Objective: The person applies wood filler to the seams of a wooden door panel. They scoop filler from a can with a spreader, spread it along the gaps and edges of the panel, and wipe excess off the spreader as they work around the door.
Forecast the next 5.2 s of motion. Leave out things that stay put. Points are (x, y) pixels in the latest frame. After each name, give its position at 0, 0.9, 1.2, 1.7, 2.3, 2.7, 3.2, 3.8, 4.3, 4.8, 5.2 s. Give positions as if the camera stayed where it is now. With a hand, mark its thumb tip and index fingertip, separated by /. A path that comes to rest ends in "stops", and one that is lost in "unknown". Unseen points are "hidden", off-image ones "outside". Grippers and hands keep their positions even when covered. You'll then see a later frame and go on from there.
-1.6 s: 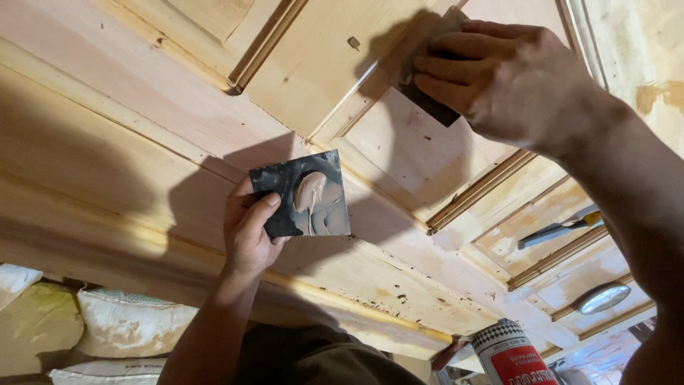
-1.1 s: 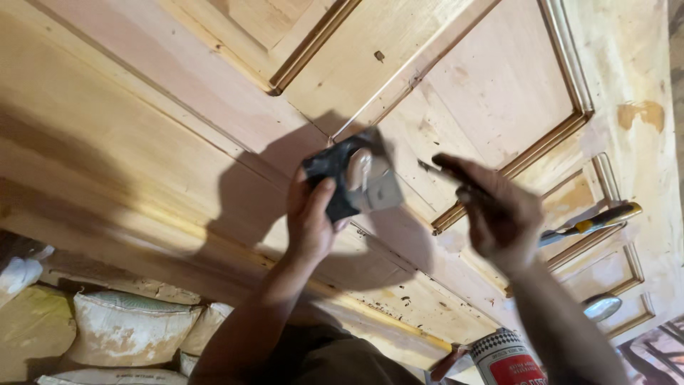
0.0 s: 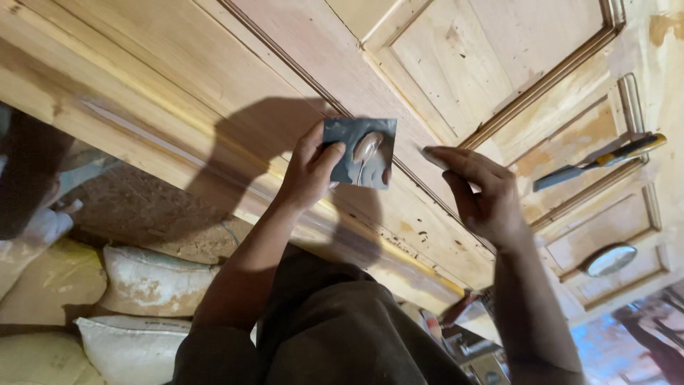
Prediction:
square metal filler plate: (358, 152) (270, 106) (273, 127) (258, 122) (253, 121) (299, 100) (327, 114) (332, 151) (300, 187) (274, 200) (282, 205)
black flat spreader: (440, 161) (384, 173) (357, 22) (344, 75) (308, 70) (342, 155) (347, 173) (365, 190) (339, 217) (321, 237) (327, 251)
left hand: (341, 147)/(351, 129) (257, 109)/(261, 95) (250, 125)/(252, 109) (235, 118)/(239, 105) (228, 114)/(234, 101) (278, 95)/(284, 84) (305, 110)/(312, 96) (315, 141)/(324, 130) (287, 176)/(296, 164) (263, 190)/(277, 178) (274, 194)/(288, 181)
right hand: (444, 173)/(436, 156) (389, 173)/(362, 168) (368, 37)/(355, 21) (350, 83)/(341, 52) (319, 80)/(308, 60) (336, 158)/(341, 133) (358, 179)/(364, 158) (357, 192)/(364, 174) (340, 223)/(347, 205) (320, 245)/(329, 229) (325, 258)/(335, 243)

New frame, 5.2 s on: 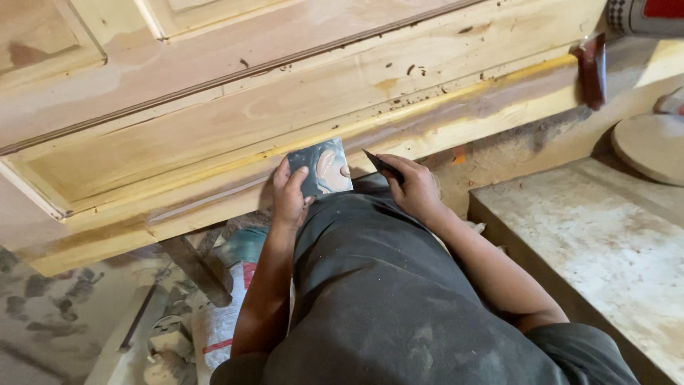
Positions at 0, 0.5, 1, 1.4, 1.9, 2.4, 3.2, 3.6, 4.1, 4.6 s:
square metal filler plate: (320, 169) (352, 152) (372, 142) (350, 118) (399, 154) (341, 181) (337, 177) (332, 180) (324, 179) (308, 185)
black flat spreader: (383, 167) (417, 152) (443, 174) (467, 187) (437, 187) (430, 89) (413, 122) (406, 97) (403, 139) (356, 116)
left hand: (305, 168)/(306, 151) (340, 150)/(344, 131) (358, 132)/(366, 119) (336, 115)/(342, 102) (386, 145)/(394, 133) (328, 188)/(326, 175) (322, 182)/(321, 167) (317, 185)/(316, 170) (310, 184)/(309, 170) (295, 190)/(292, 175)
right hand: (389, 173)/(382, 155) (421, 158)/(418, 142) (444, 179)/(448, 164) (465, 193)/(471, 178) (452, 196)/(437, 191) (446, 99)/(431, 91) (424, 126)/(411, 115) (418, 116)/(414, 90) (414, 136)/(400, 132) (373, 135)/(362, 117)

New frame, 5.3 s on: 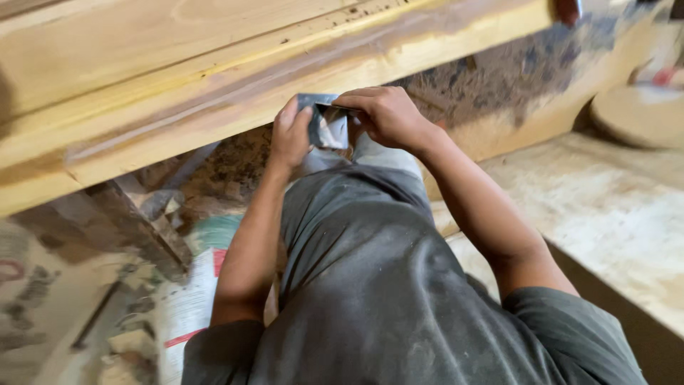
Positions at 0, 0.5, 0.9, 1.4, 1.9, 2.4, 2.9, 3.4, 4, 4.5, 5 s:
square metal filler plate: (323, 121) (341, 53) (326, 75) (340, 85) (346, 86) (338, 97) (362, 91) (372, 85) (349, 91) (373, 90) (375, 88)
black flat spreader: (337, 109) (385, 106) (435, 38) (461, 48) (500, 18) (396, 40) (458, 67) (479, 33) (506, 20) (487, 37) (483, 27)
red hardener paste tube: (568, 10) (568, 10) (568, 10) (568, 10) (568, 10) (568, 10) (568, 10) outside (470, 16) stops
left hand: (311, 108)/(319, 99) (320, 47)/(311, 33) (307, 71)/(309, 60) (322, 79)/(325, 72) (329, 82)/(332, 74) (320, 93)/(324, 83) (347, 89)/(347, 74) (360, 79)/(361, 69) (334, 88)/(336, 76) (359, 88)/(360, 74) (362, 79)/(366, 69)
right hand: (359, 116)/(338, 103) (415, 107)/(391, 103) (444, 51)/(430, 32) (468, 51)/(456, 32) (501, 31)/(494, 22) (401, 48)/(401, 47) (461, 68)/(456, 46) (483, 35)/(485, 11) (503, 33)/(497, 9) (497, 39)/(487, 25) (489, 36)/(478, 18)

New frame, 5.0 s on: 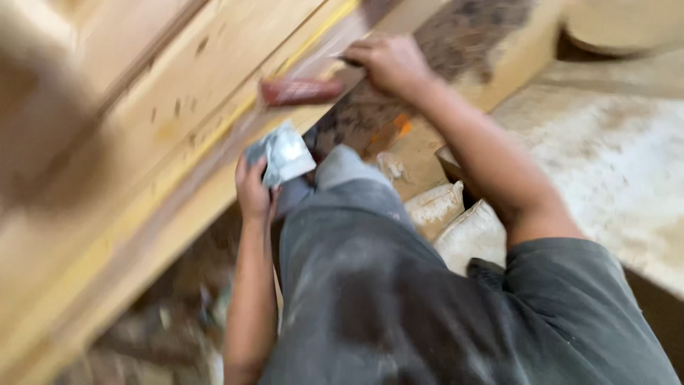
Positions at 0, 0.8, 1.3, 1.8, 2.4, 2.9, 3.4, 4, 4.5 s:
square metal filler plate: (280, 156) (444, 21) outside (410, 33) (429, 4) outside (382, 88) (295, 212) (211, 282)
black flat spreader: (352, 60) (486, 69) (505, 5) outside outside (503, 2) (421, 54) (297, 208) (225, 219)
left hand: (262, 156)/(264, 143) (428, 22)/(432, 8) outside (399, 32)/(392, 20) (418, 4)/outside outside (367, 97)/(359, 74) (290, 222)/(280, 213) (219, 293)/(216, 293)
right hand: (363, 64)/(342, 56) (476, 73)/(489, 45) (540, 7)/outside outside outside (508, 11)/outside (436, 47)/(414, 35) (307, 197)/(288, 217) (225, 206)/(224, 222)

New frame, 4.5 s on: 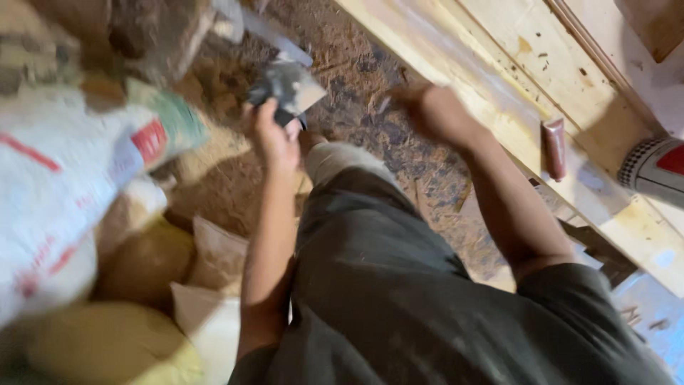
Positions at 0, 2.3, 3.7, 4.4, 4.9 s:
square metal filler plate: (286, 91) (207, 66) outside outside outside
black flat spreader: (393, 99) hidden hidden outside outside
left hand: (275, 103)/(268, 98) (186, 60)/(186, 52) outside outside outside
right hand: (414, 98)/(388, 99) (435, 76)/(429, 72) outside outside outside

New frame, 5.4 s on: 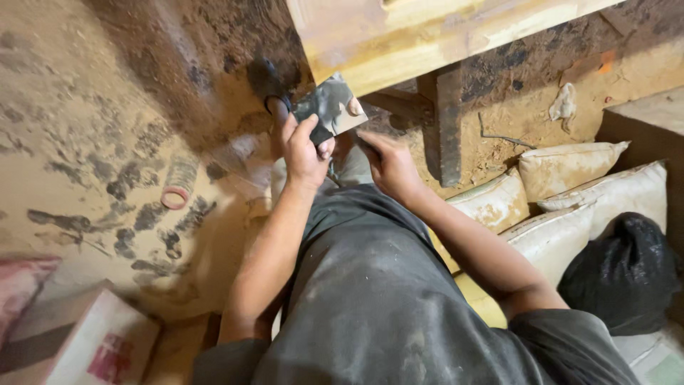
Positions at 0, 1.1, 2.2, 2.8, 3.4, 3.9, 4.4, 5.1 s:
square metal filler plate: (329, 109) (219, 80) outside outside outside outside outside outside
black flat spreader: (364, 143) (354, 88) outside outside outside outside outside outside
left hand: (315, 115)/(312, 105) (202, 84)/(202, 76) outside outside outside outside outside outside
right hand: (368, 148)/(358, 130) (363, 101)/(355, 83) outside (356, 9)/outside outside outside outside outside

